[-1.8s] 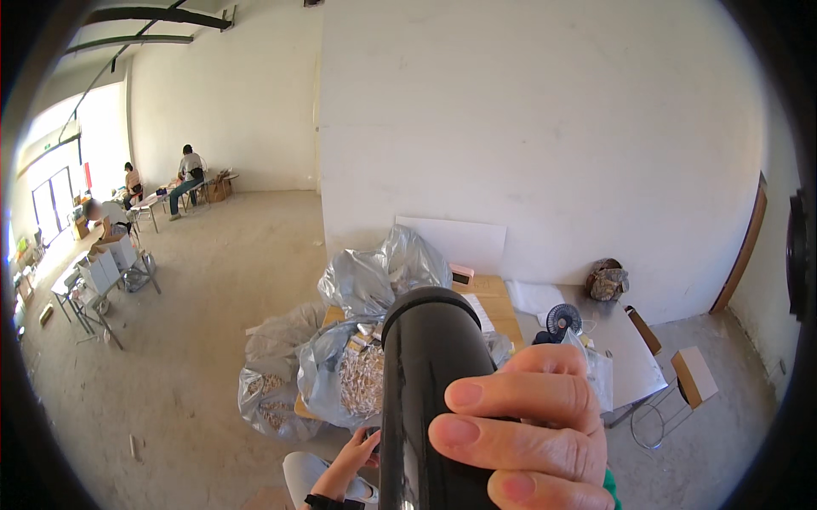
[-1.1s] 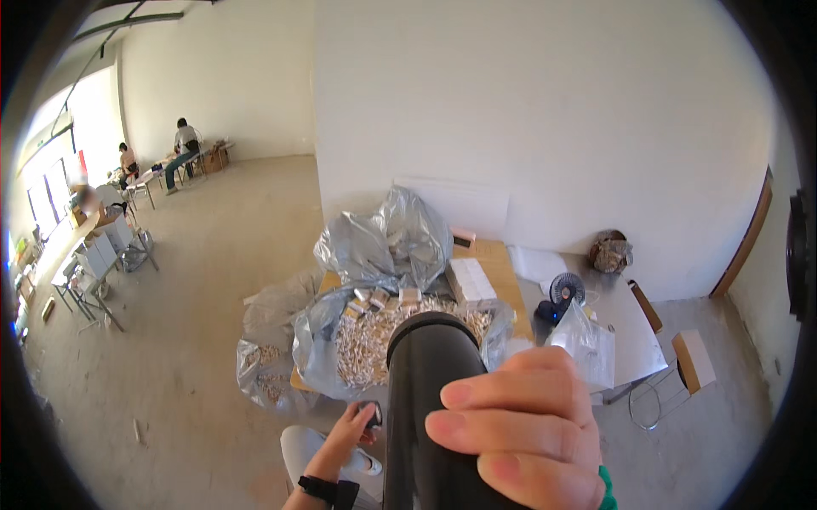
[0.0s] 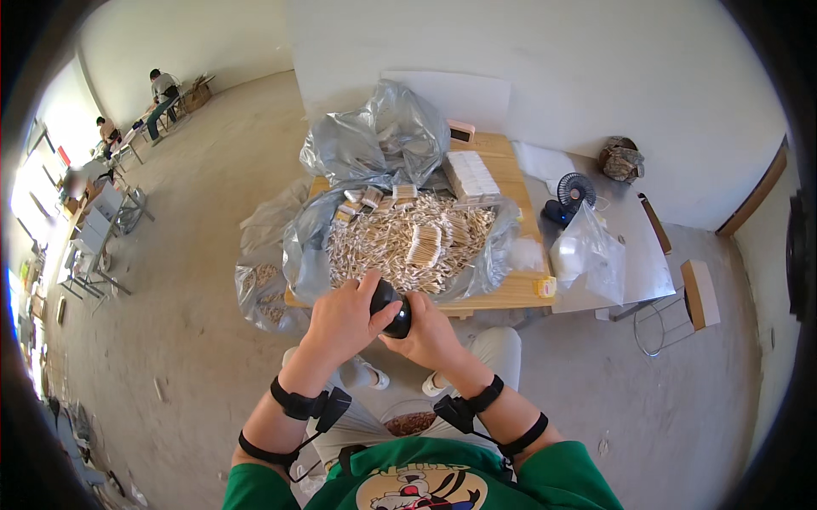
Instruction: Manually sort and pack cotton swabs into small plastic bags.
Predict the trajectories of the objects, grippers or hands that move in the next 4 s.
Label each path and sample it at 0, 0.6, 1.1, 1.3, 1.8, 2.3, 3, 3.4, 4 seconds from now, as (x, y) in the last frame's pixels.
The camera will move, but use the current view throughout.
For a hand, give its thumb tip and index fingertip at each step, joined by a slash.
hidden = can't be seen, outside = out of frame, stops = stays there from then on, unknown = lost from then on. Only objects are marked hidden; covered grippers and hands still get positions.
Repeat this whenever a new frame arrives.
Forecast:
black thermos bottle: (398, 321) (410, 364) (412, 370) (416, 356) (434, 368) (526, 264) (557, 217) (562, 228) (549, 213)
black thermos lid: (383, 300) (387, 314) (404, 333) (424, 315) (448, 309) (538, 242) (571, 204) (579, 212) (565, 197)
left hand: (397, 305)/(377, 276) (388, 329)/(408, 278) (400, 320)/(408, 309) (412, 324)/(424, 310) (434, 319)/(436, 311) (372, 270)/(358, 254) stops
right hand: (388, 335)/(405, 299) (393, 372)/(388, 317) (384, 374)/(387, 314) (386, 374)/(388, 315) (411, 376)/(404, 323) (506, 272)/(530, 251) (553, 209)/(574, 208) (561, 224)/(577, 219) (482, 254)/(491, 233)

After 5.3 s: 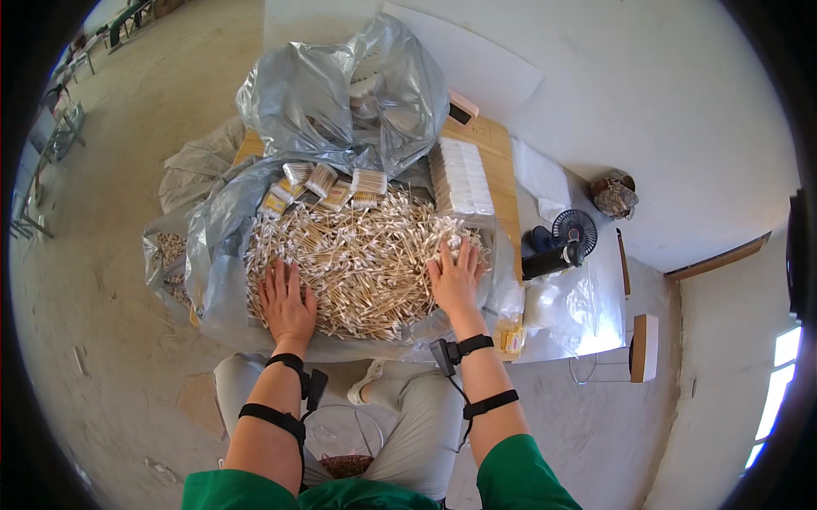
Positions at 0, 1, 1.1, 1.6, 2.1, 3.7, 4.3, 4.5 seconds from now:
small clear bag of cotton swabs: (369, 182) (369, 182) (369, 182) (369, 180) (394, 169) (363, 356) (367, 382) (369, 385)
right hand: (431, 263)/(444, 240) (353, 277)/(354, 250) (334, 276)/(332, 256) (364, 201)/(360, 190) (380, 188)/(383, 178) (374, 372)/(379, 355) (378, 389)/(381, 380) (393, 382)/(400, 377)

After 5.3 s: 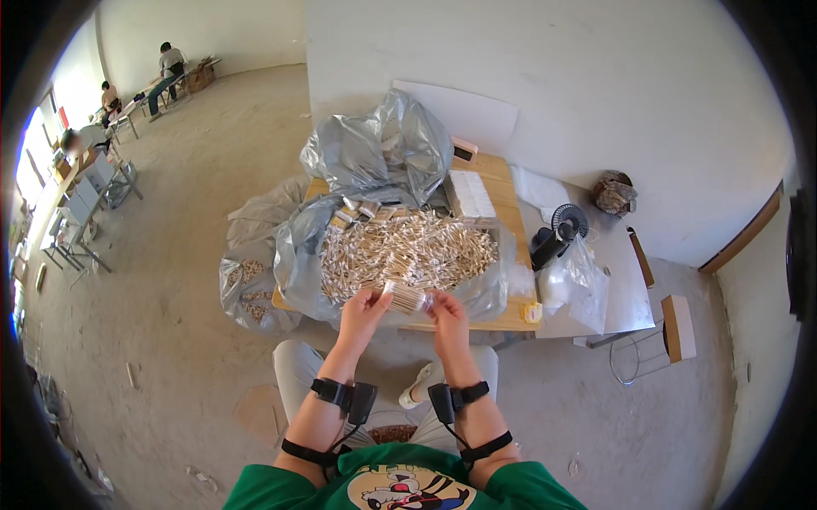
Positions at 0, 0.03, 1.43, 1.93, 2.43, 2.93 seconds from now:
small clear bag of cotton swabs: (406, 298) (406, 298) (406, 274) (407, 282) (411, 283) (402, 289)
left hand: (391, 298)/(388, 296) (391, 298)/(388, 296) (392, 266)/(388, 273) (389, 275)/(386, 281) stops
right hand: (430, 298)/(426, 293) (431, 297)/(428, 291) (426, 257)/(419, 269) (428, 265)/(422, 276) (434, 266)/(425, 278) (421, 271)/(420, 283)

